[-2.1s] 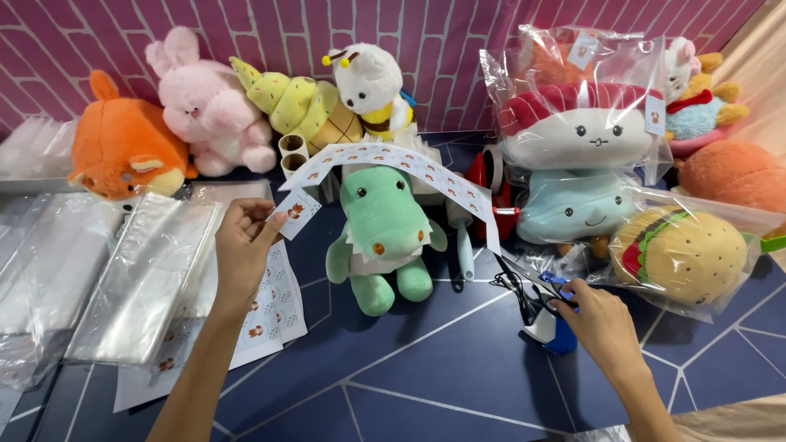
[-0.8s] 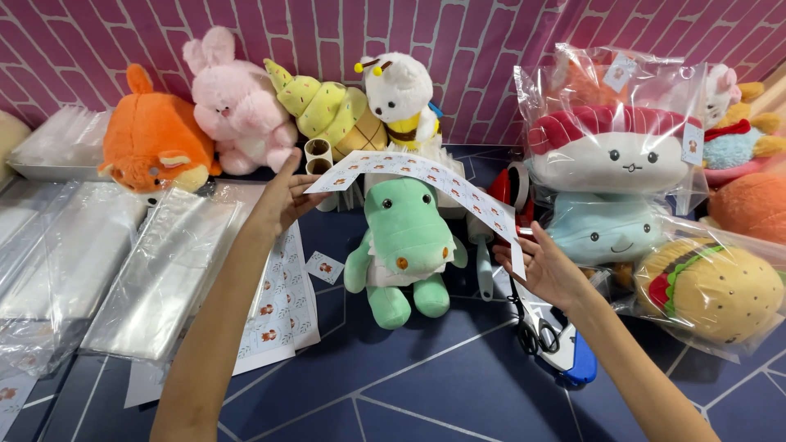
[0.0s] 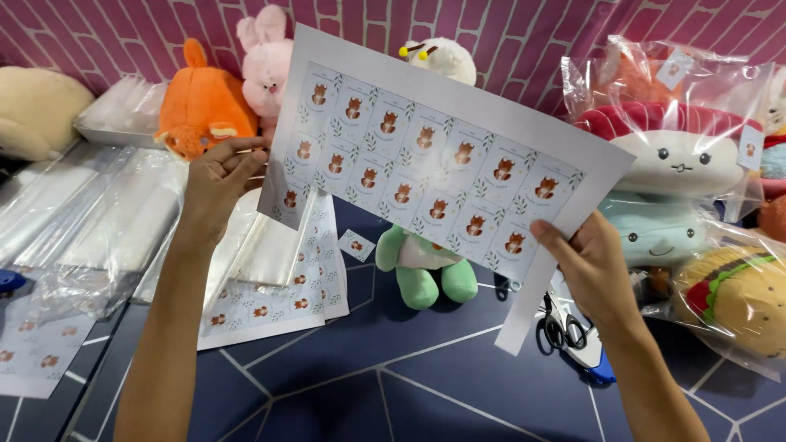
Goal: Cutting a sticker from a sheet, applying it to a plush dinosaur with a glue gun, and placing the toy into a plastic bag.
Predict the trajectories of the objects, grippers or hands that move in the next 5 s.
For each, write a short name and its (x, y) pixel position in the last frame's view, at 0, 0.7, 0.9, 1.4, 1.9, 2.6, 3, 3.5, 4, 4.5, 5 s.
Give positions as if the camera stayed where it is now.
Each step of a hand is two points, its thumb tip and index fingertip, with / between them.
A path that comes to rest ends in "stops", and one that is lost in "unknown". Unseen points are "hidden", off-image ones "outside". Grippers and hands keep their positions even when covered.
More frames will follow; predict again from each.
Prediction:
partly cut fox sticker sheet: (424, 166) (386, 239) (400, 245) (345, 255) (319, 258) (309, 264) (315, 273) (314, 274) (323, 279) stops
green plush dinosaur: (427, 258) (427, 258) (427, 258) (427, 258) (427, 258) (427, 258) (427, 258) (427, 258) (427, 258) (437, 230) (466, 233)
stack of clear plastic bags: (276, 246) (273, 212) (263, 205) (272, 198) (277, 197) (279, 206) (284, 211) stops
left hand: (263, 153)/(267, 144) (273, 266)/(271, 244) (246, 257)/(249, 233) (240, 242)/(247, 219) (247, 240)/(252, 219) (297, 270)/(292, 248) (291, 262)/(288, 248) (296, 250)/(296, 240) (280, 222)/(273, 208) (264, 225)/(257, 208) (262, 217)/(261, 209)
right hand: (533, 219)/(534, 199) (453, 311)/(458, 279) (452, 318)/(459, 289) (367, 311)/(378, 268) (328, 308)/(346, 275) (328, 275)/(324, 261) (354, 281)/(358, 252) (349, 290)/(363, 258) (452, 283)/(436, 283) (457, 253)/(465, 213) (478, 252)/(492, 229)

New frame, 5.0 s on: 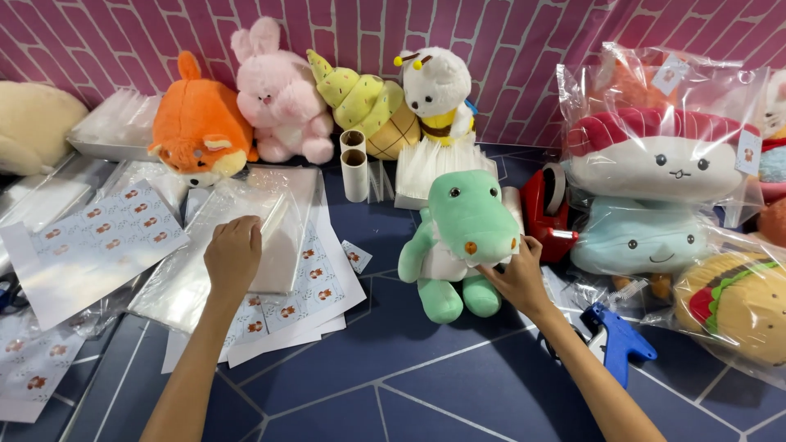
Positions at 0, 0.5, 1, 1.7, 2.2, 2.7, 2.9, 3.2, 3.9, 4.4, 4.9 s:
small fox sticker tag: (356, 257) (356, 257) (356, 257) (365, 248) (372, 226) (375, 225) (373, 224) (372, 224) (364, 221) (397, 168) (435, 152)
blue and white tagging gun: (617, 341) (617, 341) (617, 341) (617, 341) (617, 341) (617, 341) (621, 330) (635, 346) (675, 307) (666, 208) (625, 161)
left hand: (257, 230)/(256, 221) (216, 236)/(179, 224) (357, 252)/(340, 227) (370, 255)/(361, 232) (374, 228)/(367, 214) (371, 226)/(370, 224) (370, 225)/(366, 224) (368, 225)/(365, 224) (360, 220)/(355, 221) (394, 165)/(374, 174) (426, 155)/(419, 137)
right hand: (477, 262)/(491, 239) (484, 280)/(506, 220) (506, 269)/(529, 214) (508, 265)/(536, 211) (570, 253)/(564, 237) (613, 335)/(651, 393) (605, 340)/(644, 386) (623, 351)/(644, 378) (669, 324)/(645, 307) (618, 234)/(596, 219) (586, 194)/(553, 186)

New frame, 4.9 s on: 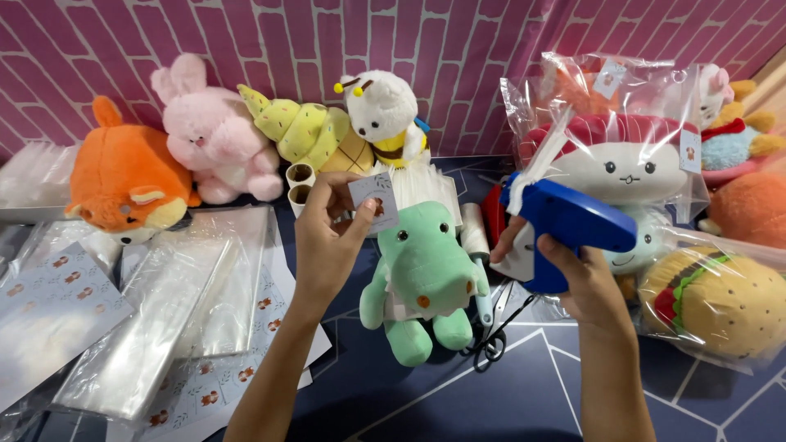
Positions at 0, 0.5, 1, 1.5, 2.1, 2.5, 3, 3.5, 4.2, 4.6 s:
small fox sticker tag: (375, 203) (381, 204) (400, 223) (410, 227) (412, 230) (409, 230) (421, 224) (425, 219) stops
blue and white tagging gun: (565, 227) (613, 218) (499, 228) (488, 219) (482, 218) (481, 220) (496, 224) (524, 223) (516, 223) (512, 223)
left hand: (366, 204)/(357, 184) (372, 204)/(366, 187) (395, 219)/(389, 208) (408, 230)/(404, 212) (409, 224)/(407, 209) (406, 218)/(403, 216) (413, 212)/(409, 210) (418, 208)/(411, 203) stops
right hand: (536, 237)/(504, 225) (585, 229)/(559, 211) (463, 255)/(460, 235) (458, 253)/(459, 231) (463, 254)/(460, 234) (457, 262)/(458, 243) (450, 254)/(460, 255) (461, 251)/(470, 252) stops

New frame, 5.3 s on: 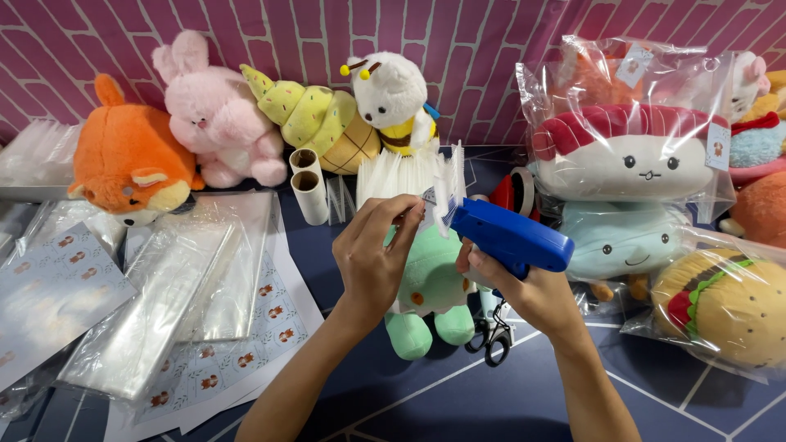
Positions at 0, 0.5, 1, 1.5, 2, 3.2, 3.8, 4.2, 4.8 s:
small fox sticker tag: (430, 206) (432, 205) (441, 215) (524, 203) (513, 270) hidden hidden hidden (504, 238)
blue and white tagging gun: (510, 241) (508, 242) (510, 237) (607, 231) (568, 296) (493, 290) (497, 275) (497, 269) (538, 275)
green plush dinosaur: (427, 280) (427, 280) (427, 280) (427, 280) (427, 280) (427, 280) (397, 279) (391, 263) (385, 262)
left hand: (421, 205)/(419, 202) (423, 203)/(423, 201) (434, 211)/(434, 203) (390, 206)/(390, 201) (394, 306)/(370, 274) (383, 325)/(371, 308) (447, 296)/(459, 293) (438, 262)/(441, 270) (440, 259)/(436, 265)
right hand: (450, 255)/(467, 264) (447, 252)/(464, 263) (450, 246)/(466, 259) (555, 235)/(539, 226) (531, 297)/(524, 288) (460, 301)/(482, 283) (472, 288)/(481, 276) (473, 282)/(480, 269) (499, 279)/(507, 270)

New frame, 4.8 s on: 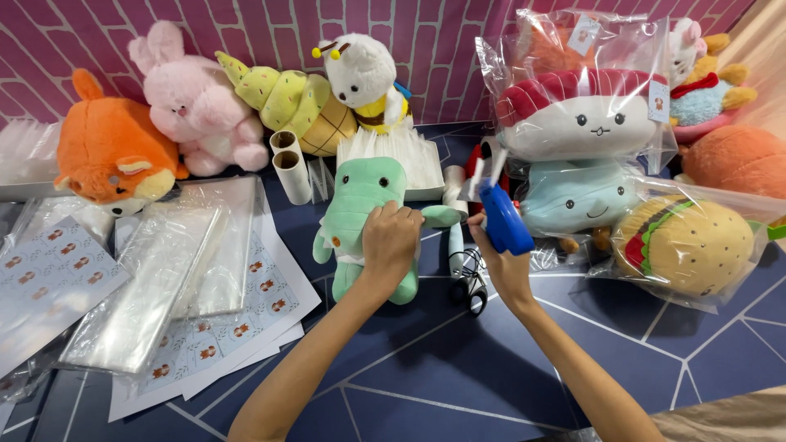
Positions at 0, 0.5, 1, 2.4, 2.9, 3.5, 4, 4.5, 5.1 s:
small fox sticker tag: (470, 190) (449, 231) (474, 220) (432, 232) (430, 227) (431, 227) (431, 228) (432, 237) (432, 236)
blue and white tagging gun: (502, 221) (490, 248) (511, 242) (468, 254) stops
left hand: (416, 219)/(413, 225) (412, 221)/(418, 228) (413, 224)/(419, 231) (411, 228)/(421, 223) (415, 227)/(422, 226) (420, 227)/(421, 234) (420, 225)/(421, 238) (429, 224)/(431, 222) (429, 224)/(432, 219)
right hand: (468, 228)/(475, 220) (462, 258)/(462, 255) (484, 245)/(484, 243) (452, 259)/(451, 250) (450, 258)/(449, 248) (449, 257)/(448, 247) (450, 253)/(448, 245) (451, 252)/(450, 250) (447, 245)/(452, 248)

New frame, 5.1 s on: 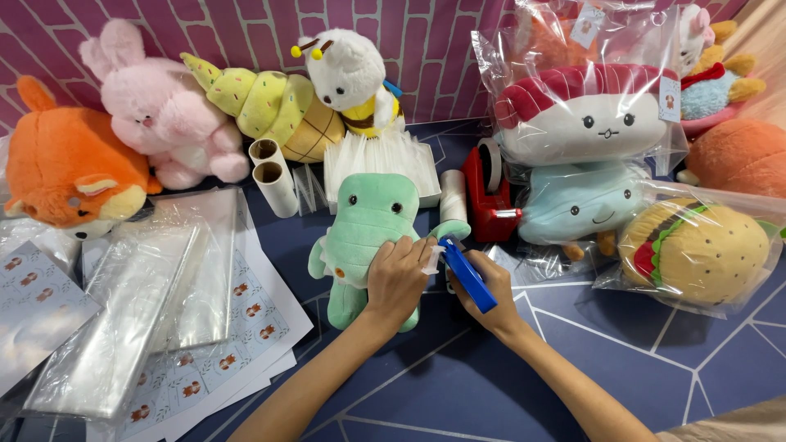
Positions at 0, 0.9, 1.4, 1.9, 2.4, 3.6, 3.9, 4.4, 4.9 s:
small fox sticker tag: (431, 258) (435, 246) (434, 247) (432, 247) (432, 249) hidden hidden hidden (445, 282)
blue and white tagging gun: (467, 276) (475, 267) (475, 270) (473, 275) (475, 281) (556, 272) (574, 299) (562, 306) (590, 342)
green plush dinosaur: (367, 246) (368, 241) (370, 242) (367, 241) (360, 237) (361, 240) (369, 245) (377, 270) (381, 282)
left hand: (428, 245)/(430, 239) (420, 243)/(428, 241) (422, 246)/(429, 248) (425, 246)/(422, 252) (423, 232)/(416, 239) (414, 237)/(413, 247) (429, 240)/(431, 241) (449, 247)/(448, 242) (446, 229)/(453, 231)
right hand: (448, 267)/(454, 272) (451, 267)/(452, 273) (454, 264)/(462, 282) (448, 269)/(451, 277) (448, 277)/(446, 279) (530, 278)/(546, 272) (549, 286)/(567, 275) (545, 285)/(576, 258) (442, 264)/(432, 244)

